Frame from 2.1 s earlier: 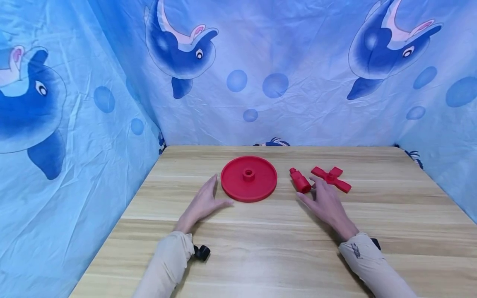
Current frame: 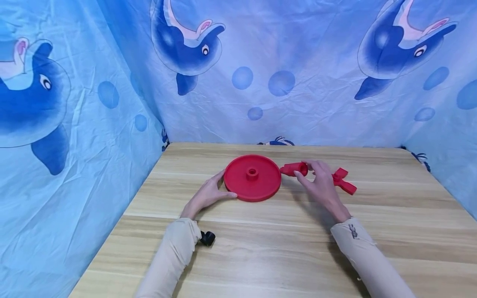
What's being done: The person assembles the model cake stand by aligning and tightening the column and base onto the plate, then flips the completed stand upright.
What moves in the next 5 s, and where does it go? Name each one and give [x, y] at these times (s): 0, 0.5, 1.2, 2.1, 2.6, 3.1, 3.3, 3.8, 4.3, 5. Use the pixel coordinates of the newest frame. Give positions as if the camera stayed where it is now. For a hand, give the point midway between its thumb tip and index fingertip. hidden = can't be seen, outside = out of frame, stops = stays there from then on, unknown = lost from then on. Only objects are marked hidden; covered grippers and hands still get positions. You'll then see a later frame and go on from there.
red cylindrical column: [294, 170] [282, 167] [268, 166] [257, 166] [254, 164] stops
right hand: [296, 169] [282, 166] [268, 164] [257, 161] [251, 156] stops

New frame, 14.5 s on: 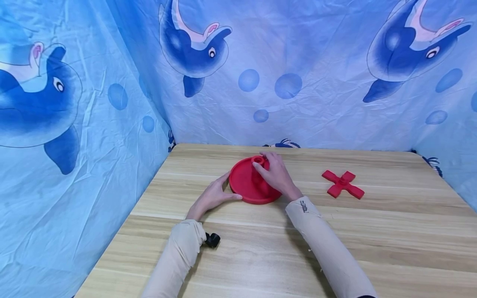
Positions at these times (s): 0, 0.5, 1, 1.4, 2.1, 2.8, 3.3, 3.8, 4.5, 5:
right hand: [253, 159] [253, 160] [253, 161] [253, 160] [253, 161] [264, 161] [282, 162] [292, 165] [315, 169] [328, 173]

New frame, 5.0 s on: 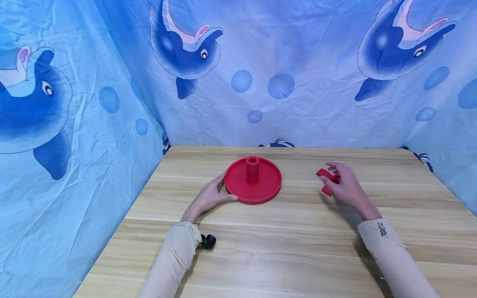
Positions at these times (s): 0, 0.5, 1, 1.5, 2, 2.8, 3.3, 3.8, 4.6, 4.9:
red cross-shaped base: [334, 180] [334, 180] [334, 180] [334, 180] [334, 180] [336, 180] [335, 178] [327, 174] [314, 170] [310, 169]
right hand: [321, 171] [336, 174] [347, 179] [350, 186] [350, 191] [351, 190] [351, 186] [343, 183] [330, 178] [327, 176]

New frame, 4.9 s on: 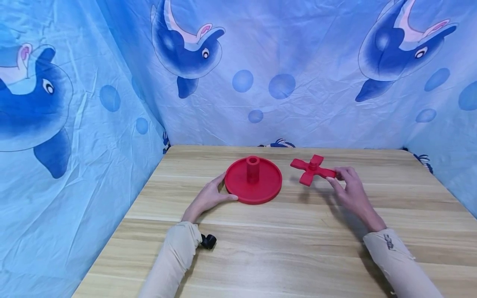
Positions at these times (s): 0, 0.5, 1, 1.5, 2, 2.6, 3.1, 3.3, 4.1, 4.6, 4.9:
red cross-shaped base: [312, 169] [306, 166] [297, 163] [288, 164] [279, 168] [265, 168] [257, 167] [254, 164] [252, 158] stops
right hand: [327, 177] [322, 174] [312, 171] [303, 169] [294, 171] [281, 172] [270, 171] [268, 169] [262, 165] stops

